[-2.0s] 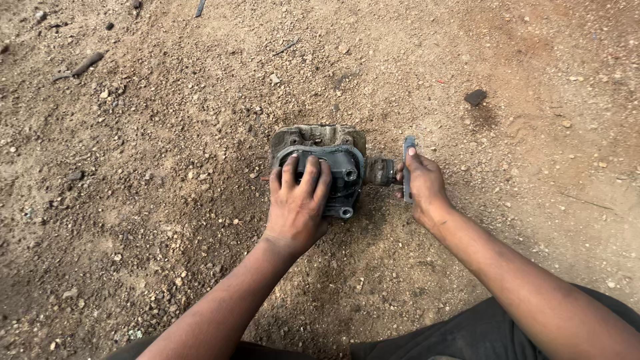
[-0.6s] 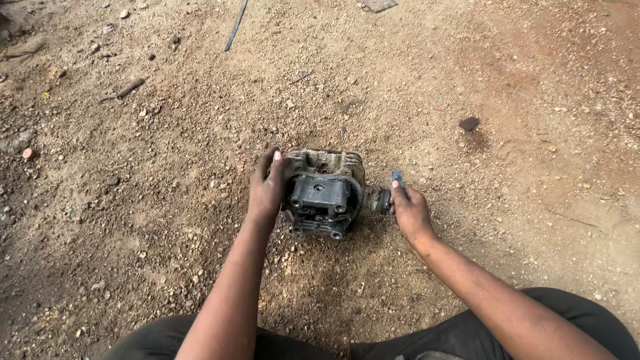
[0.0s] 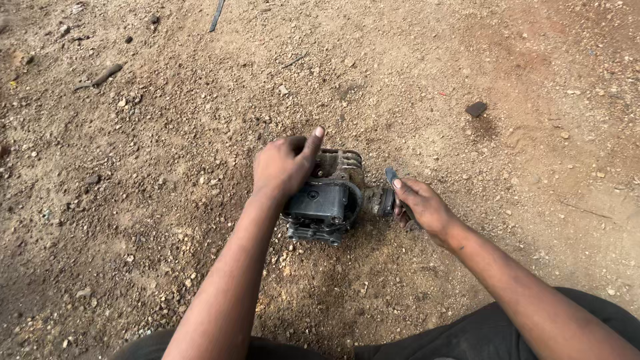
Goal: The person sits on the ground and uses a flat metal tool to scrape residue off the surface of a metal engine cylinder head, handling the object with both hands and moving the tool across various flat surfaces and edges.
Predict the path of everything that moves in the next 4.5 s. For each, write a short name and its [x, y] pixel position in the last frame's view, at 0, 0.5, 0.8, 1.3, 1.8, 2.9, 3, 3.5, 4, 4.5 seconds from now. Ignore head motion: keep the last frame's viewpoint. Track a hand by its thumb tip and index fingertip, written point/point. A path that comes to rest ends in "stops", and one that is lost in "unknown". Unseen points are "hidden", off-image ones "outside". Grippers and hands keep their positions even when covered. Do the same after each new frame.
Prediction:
metal engine cylinder head: [323, 196] [317, 196] [320, 196] [311, 204] [313, 204] [318, 201] [317, 201] [318, 196] stops
flat metal scraper strip: [398, 190] [402, 204] [395, 202] [392, 237] [412, 208] [388, 192] [388, 190] [366, 188] [368, 179] [364, 177]
left hand: [318, 135]/[304, 147] [311, 140]/[298, 150] [313, 141]/[299, 150] [301, 142]/[291, 156] [297, 146]/[290, 156] [303, 149]/[300, 153] [303, 147]/[296, 151] [304, 144]/[298, 150] [305, 144]/[298, 148] [301, 147]/[300, 155]
right hand: [399, 186]/[389, 186] [409, 210]/[411, 217] [417, 206]/[408, 212] [384, 230]/[403, 247] [413, 201]/[414, 220] [382, 202]/[393, 183] [386, 198]/[398, 188] [380, 183]/[368, 183] [375, 178]/[373, 177] [379, 181]/[369, 175]

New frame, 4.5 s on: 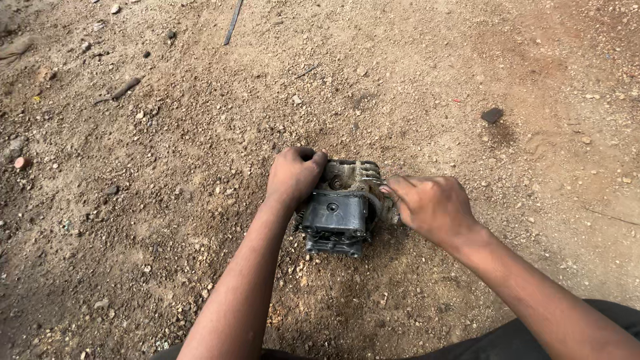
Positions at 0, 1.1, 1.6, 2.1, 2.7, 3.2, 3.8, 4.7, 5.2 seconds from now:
metal engine cylinder head: [338, 204] [340, 206] [339, 206] [337, 209] [332, 214] [331, 216] [330, 217] [336, 216] [335, 216]
flat metal scraper strip: [384, 185] [387, 191] [393, 195] [386, 200] [382, 209] [381, 210] [379, 212] [398, 193] [390, 190]
left hand: [321, 155]/[318, 163] [326, 154]/[303, 164] [327, 151]/[314, 160] [319, 152]/[309, 162] [296, 165]/[306, 175] [322, 175]/[317, 176] [267, 157]/[249, 134] [347, 161]/[335, 165] [346, 162]/[334, 163]
right hand: [400, 189]/[389, 183] [392, 197]/[398, 194] [402, 199]/[401, 191] [392, 205]/[395, 201] [397, 214]/[391, 204] [393, 217]/[390, 209] [394, 218]/[388, 210] [421, 194]/[401, 189] [404, 209]/[383, 192]

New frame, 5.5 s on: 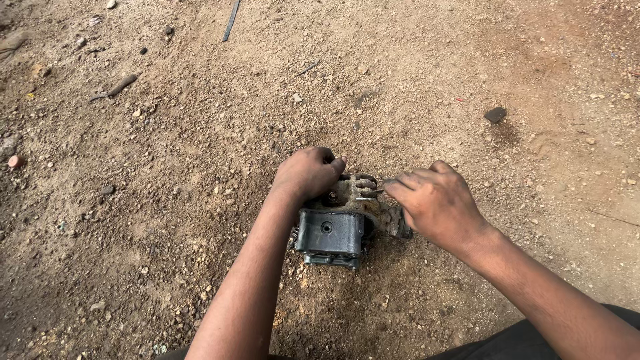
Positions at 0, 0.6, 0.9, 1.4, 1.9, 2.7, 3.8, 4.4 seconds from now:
flat metal scraper strip: [384, 189] [383, 191] [389, 198] [391, 200] [388, 194] hidden [396, 202] [367, 185]
right hand: [406, 194]/[388, 188] [403, 204]/[391, 198] [412, 215]/[400, 200] [403, 212]/[389, 197] [404, 202]/[393, 196] [398, 196]/[373, 189] [415, 211]/[393, 203] [368, 175]/[376, 180]

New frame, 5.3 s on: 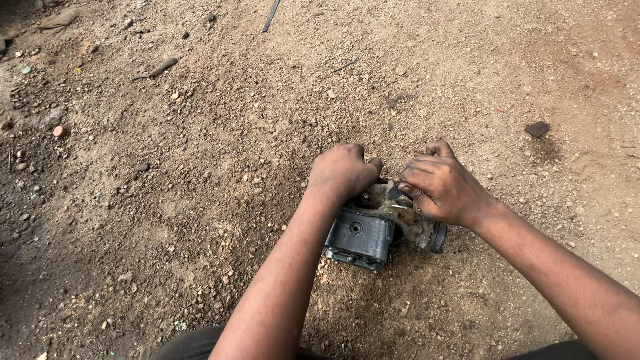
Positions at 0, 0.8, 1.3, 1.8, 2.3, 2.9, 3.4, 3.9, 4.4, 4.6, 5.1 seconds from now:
flat metal scraper strip: [397, 190] [412, 189] [402, 190] [403, 190] [402, 190] [410, 190] [416, 188] [422, 174] [417, 185] [418, 186] [413, 189]
right hand: [424, 184]/[404, 182] [416, 178]/[423, 179] [403, 179]/[413, 183] [405, 172]/[415, 177] [403, 173]/[416, 181] [406, 165]/[422, 192] [419, 162]/[421, 178] [422, 174]/[426, 171] [412, 190]/[418, 176] [411, 189]/[417, 176] [405, 177]/[435, 194]

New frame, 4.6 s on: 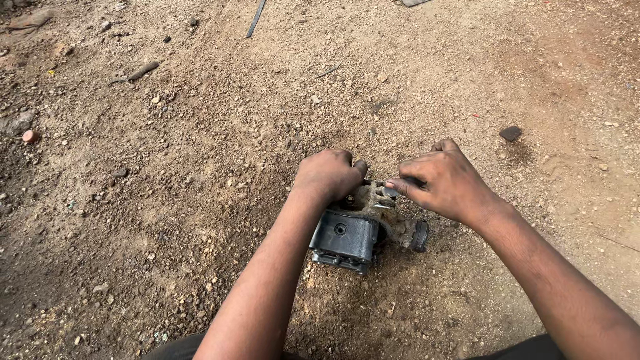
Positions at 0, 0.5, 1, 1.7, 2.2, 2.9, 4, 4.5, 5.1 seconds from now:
left hand: [364, 164]/[345, 178] [365, 162]/[344, 177] [365, 162]/[345, 178] [356, 158]/[339, 180] [351, 158]/[333, 186] [354, 160]/[339, 185] [353, 159]/[337, 180] [353, 160]/[339, 184] [352, 161]/[338, 186]
right hand: [393, 190]/[399, 177] [387, 179]/[417, 195] [397, 161]/[404, 179] [394, 150]/[408, 185] [381, 175]/[424, 182] [399, 188]/[403, 190] [392, 169]/[414, 197] [384, 183]/[404, 197] [386, 179]/[408, 199]

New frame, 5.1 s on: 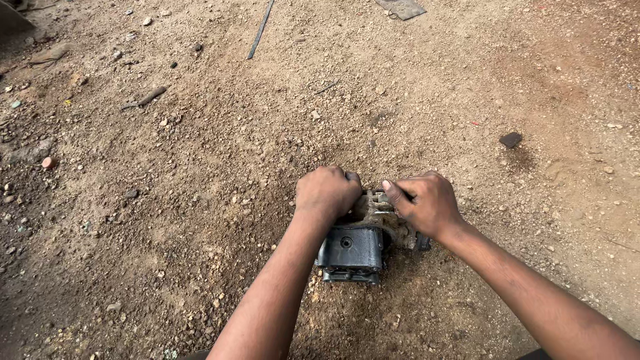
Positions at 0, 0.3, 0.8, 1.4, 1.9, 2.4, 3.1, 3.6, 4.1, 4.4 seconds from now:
flat metal scraper strip: [396, 195] [388, 205] [393, 211] [397, 211] [407, 202] [418, 192] [401, 198] [420, 189] [416, 193] [407, 186]
left hand: [351, 173]/[339, 197] [356, 176]/[341, 196] [355, 175]/[339, 196] [360, 175]/[342, 197] [336, 166]/[327, 191] [345, 167]/[333, 189] [348, 167]/[337, 194] [348, 168]/[336, 192] [349, 171]/[337, 195] [350, 171]/[338, 198]
right hand: [385, 188]/[409, 208] [381, 196]/[406, 211] [389, 196]/[412, 217] [397, 189]/[407, 213] [527, 167]/[522, 186] [418, 191]/[424, 207] [392, 196]/[402, 209] [421, 192]/[405, 178] [422, 196]/[409, 164] [412, 200]/[400, 188]

